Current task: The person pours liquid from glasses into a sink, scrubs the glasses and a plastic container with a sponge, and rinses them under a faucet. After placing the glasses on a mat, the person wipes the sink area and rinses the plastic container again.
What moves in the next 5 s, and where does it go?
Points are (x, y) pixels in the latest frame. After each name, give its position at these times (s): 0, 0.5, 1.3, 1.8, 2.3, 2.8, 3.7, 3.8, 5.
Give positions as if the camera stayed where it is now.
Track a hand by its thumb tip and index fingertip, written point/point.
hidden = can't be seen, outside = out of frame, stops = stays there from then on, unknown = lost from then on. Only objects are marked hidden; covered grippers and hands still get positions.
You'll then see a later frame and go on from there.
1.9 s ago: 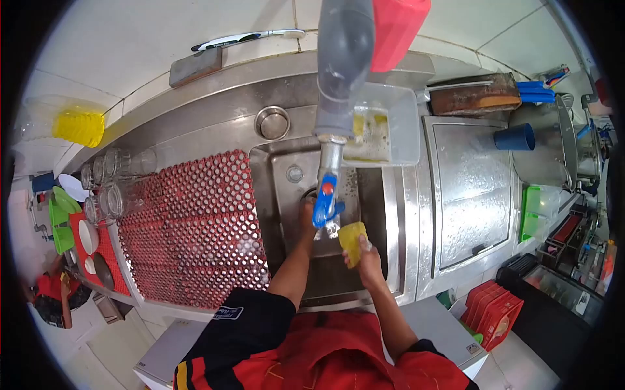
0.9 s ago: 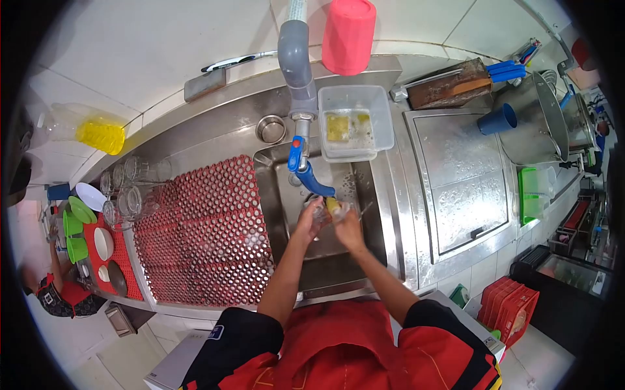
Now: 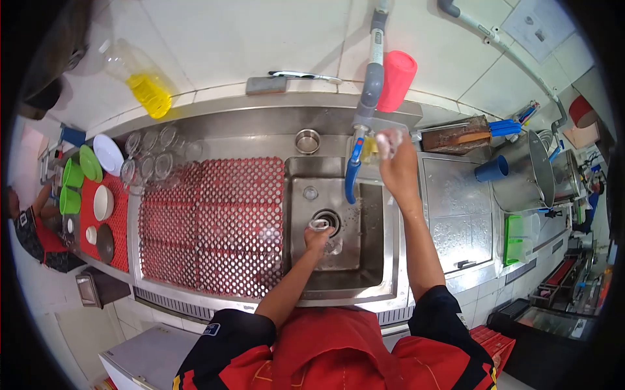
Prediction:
small clear glass: (318, 227) (321, 238) (340, 226) (350, 229) (350, 219) (351, 214) (232, 230) (240, 229) (250, 199)
left hand: (333, 228)/(325, 223) (335, 246)/(325, 235) (350, 233)/(340, 221) (353, 214)/(353, 215) (350, 227)/(342, 214) (355, 222)/(347, 204) (232, 236)/(234, 220) (237, 237)/(242, 223) (262, 207)/(252, 186)
right hand: (379, 139)/(383, 139) (363, 147)/(366, 137) (358, 207)/(356, 205) (365, 218)/(352, 222) (360, 222)/(355, 221) (365, 215)/(357, 209) (359, 220)/(353, 217) (356, 220)/(350, 216) (305, 200)/(314, 185)

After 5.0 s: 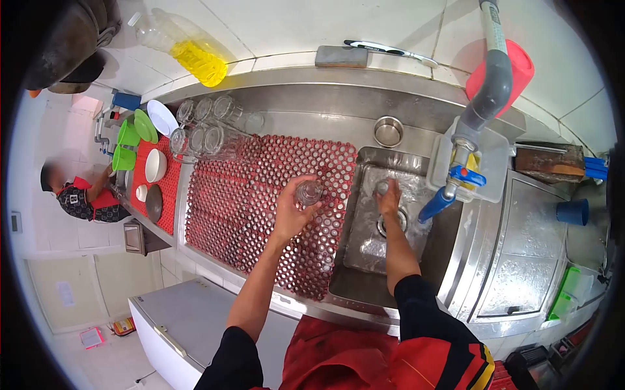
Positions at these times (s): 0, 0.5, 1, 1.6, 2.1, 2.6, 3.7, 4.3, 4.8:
small clear glass: (309, 193) (297, 179) (272, 152) stops
small clear glass: (384, 187) (422, 227) (405, 241) (290, 155) stops
large red perforated mat: (266, 213) (266, 213) (266, 213) (266, 213) (266, 213) (266, 213) (243, 199) (264, 211) (266, 215)
left hand: (321, 204)/(313, 179) (299, 189)/(297, 167) (271, 174)/(275, 158) (274, 163)/(271, 136) (275, 201)/(271, 187) (330, 268)/(329, 238) (264, 254)/(265, 246) (327, 275)/(327, 258) (320, 276)/(319, 262)
right hand: (375, 193)/(388, 178) (416, 230)/(435, 226) (389, 245)/(399, 251) (291, 169)/(294, 146) (456, 252)/(449, 251) (432, 212)/(429, 209) (300, 230)/(308, 209) (448, 203)/(448, 201) (434, 222)/(435, 216)

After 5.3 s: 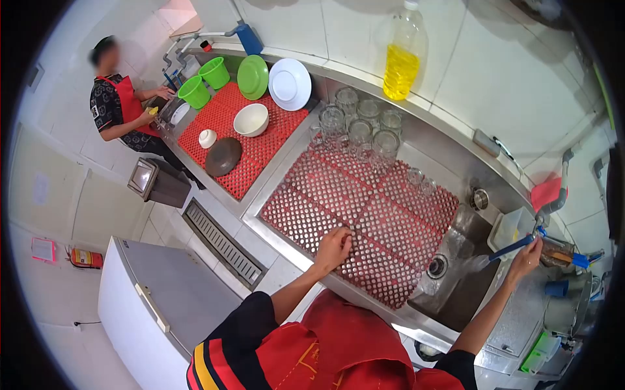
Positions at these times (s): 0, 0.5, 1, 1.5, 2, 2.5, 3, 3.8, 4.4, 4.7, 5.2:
blue faucet handle: (540, 231) (540, 227) (538, 232) (538, 232) (538, 232) (538, 232) (538, 232) (539, 230) (535, 225) (549, 254) (549, 254)
left hand: (349, 239)/(350, 234) (339, 236)/(338, 230) (336, 240)/(337, 234) (364, 247)/(364, 241) (355, 287)/(356, 283) (387, 304)/(390, 300) (472, 273)/(470, 270) (546, 237)/(539, 226) (535, 230)/(538, 218) (547, 284)/(555, 271) outside
right hand: (534, 239)/(538, 235) (541, 227)/(542, 239) (514, 283)/(521, 272) (460, 278)/(469, 274) (510, 290)/(528, 288) (461, 290)/(471, 277) (476, 273)/(473, 264) (485, 270)/(486, 260) (455, 286)/(462, 276) (448, 309)/(455, 298) outside

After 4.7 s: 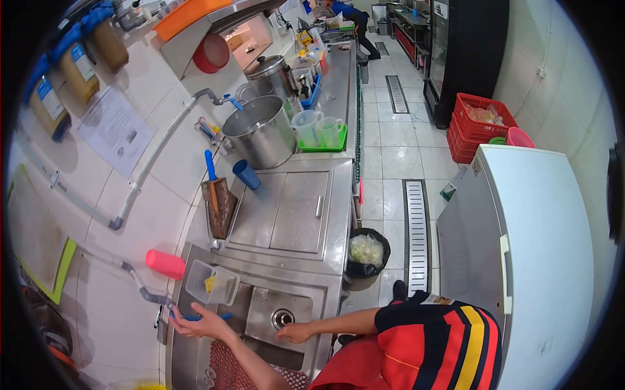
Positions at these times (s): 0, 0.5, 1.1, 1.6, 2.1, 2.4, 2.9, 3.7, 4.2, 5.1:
tall translucent plastic container: hidden (298, 87) (298, 87) (298, 87) (302, 86) (303, 84) (305, 84) (316, 76) (339, 79) (348, 200)
long steel ladle: hidden (315, 85) (315, 85) (307, 82) (303, 59) (301, 62) (301, 62) (284, 68) hidden hidden
left hand: (191, 307)/(176, 307) (390, 215)/(386, 210) (363, 110)/(363, 112) (306, 82)/(309, 85) (310, 83)/(309, 83) (311, 80)/(312, 80) (314, 80)/(315, 80) (326, 73)/(325, 72) (353, 77)/(354, 76) (413, 241)/(411, 248)
right hand: (287, 338)/(275, 337) (404, 227)/(397, 227) (406, 148)/(406, 150) (324, 88)/(321, 89) (320, 59)/(318, 65) (317, 61)/(316, 67) (317, 61)/(315, 68) (297, 64)/(297, 67) (330, 62)/(313, 60) (355, 175)/(331, 172)

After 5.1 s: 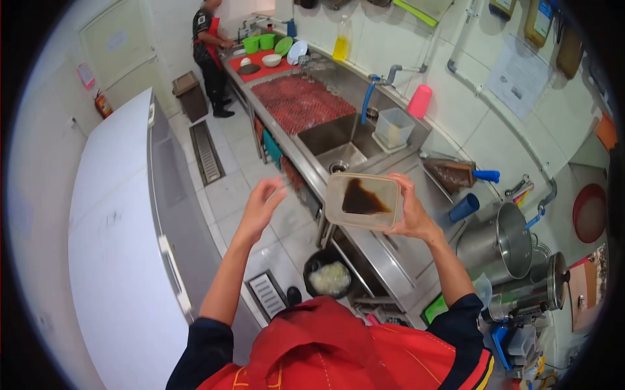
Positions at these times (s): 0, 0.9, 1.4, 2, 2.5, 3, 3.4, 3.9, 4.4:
tall translucent plastic container: (364, 202) (386, 134) (367, 115) (330, 129) (343, 170) (355, 173) (354, 167) (341, 155) (338, 124)
left hand: (283, 191)/(282, 190) (234, 177)/(233, 180) (299, 115)/(301, 121) (329, 116)/(344, 125) (339, 151)/(343, 166) (348, 153)/(353, 166) (352, 151)/(358, 162) (344, 144)/(339, 140) (331, 130)/(339, 112)
right hand: (379, 228)/(391, 178) (369, 129)/(364, 115) (353, 113)/(362, 93) (353, 96)/(369, 100) (378, 79)/(381, 79) (379, 120)/(374, 124) (375, 120)/(374, 123) (389, 148)/(396, 142) (388, 128)/(399, 126)

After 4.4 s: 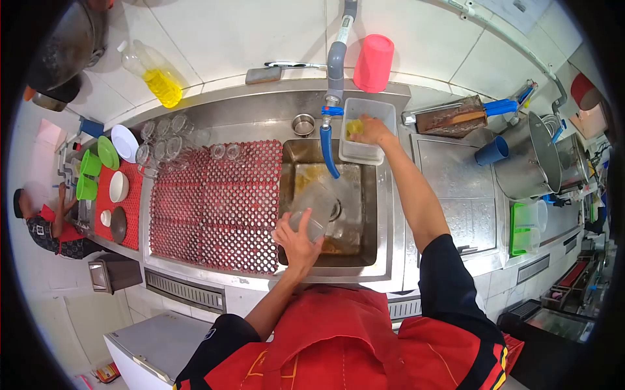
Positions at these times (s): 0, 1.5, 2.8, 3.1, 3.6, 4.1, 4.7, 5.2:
yellow sponge: (355, 129) (359, 118) (307, 204) (302, 191) (277, 248) (277, 259) (287, 256) (274, 223)
tall translucent plastic container: (311, 212) (305, 232) (263, 247) (257, 236) (293, 251) (306, 235) stops
left hand: (322, 235)/(306, 209) (298, 237)/(260, 213) (267, 282)/(252, 265) (270, 275)/(283, 270) (265, 278)/(243, 214) (256, 222)/(267, 214) (260, 209)/(283, 212) (278, 218)/(284, 215)
right hand: (356, 136)/(362, 117) (360, 123)/(362, 111) (304, 198)/(302, 197) (305, 189)/(300, 184) (304, 236)/(286, 229) (287, 247)/(272, 233) (289, 236)/(276, 236) (282, 237)/(282, 222)

